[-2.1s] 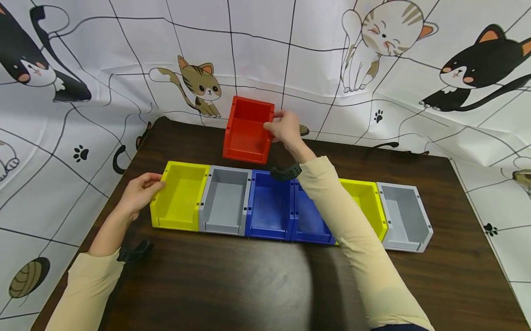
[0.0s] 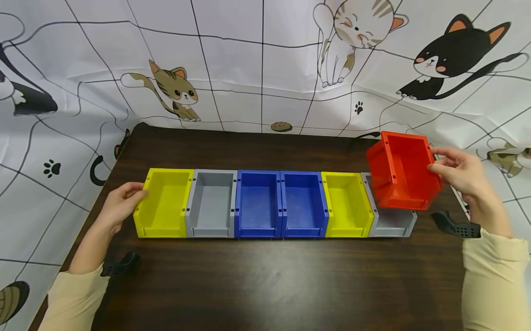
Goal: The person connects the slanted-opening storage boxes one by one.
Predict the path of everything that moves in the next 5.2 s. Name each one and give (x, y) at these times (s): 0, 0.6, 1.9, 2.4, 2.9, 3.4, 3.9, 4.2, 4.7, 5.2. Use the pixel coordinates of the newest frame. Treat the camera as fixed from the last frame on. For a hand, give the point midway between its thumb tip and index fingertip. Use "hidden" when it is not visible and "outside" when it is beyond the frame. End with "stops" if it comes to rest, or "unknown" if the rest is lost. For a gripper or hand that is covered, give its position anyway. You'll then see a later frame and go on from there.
red storage box: (404, 171) (442, 189) (439, 196) (440, 196) (438, 197) (438, 196) (436, 199) stops
right hand: (423, 159) (460, 176) (452, 182) (451, 182) (450, 182) (451, 181) (446, 185) (447, 186) (448, 181) (449, 186)

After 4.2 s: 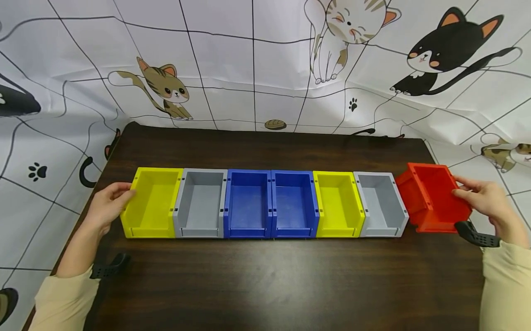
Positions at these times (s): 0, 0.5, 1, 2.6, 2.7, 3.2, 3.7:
right hand: (441, 182) (442, 177) (443, 183) (429, 167) (418, 166) (403, 170) (397, 175)

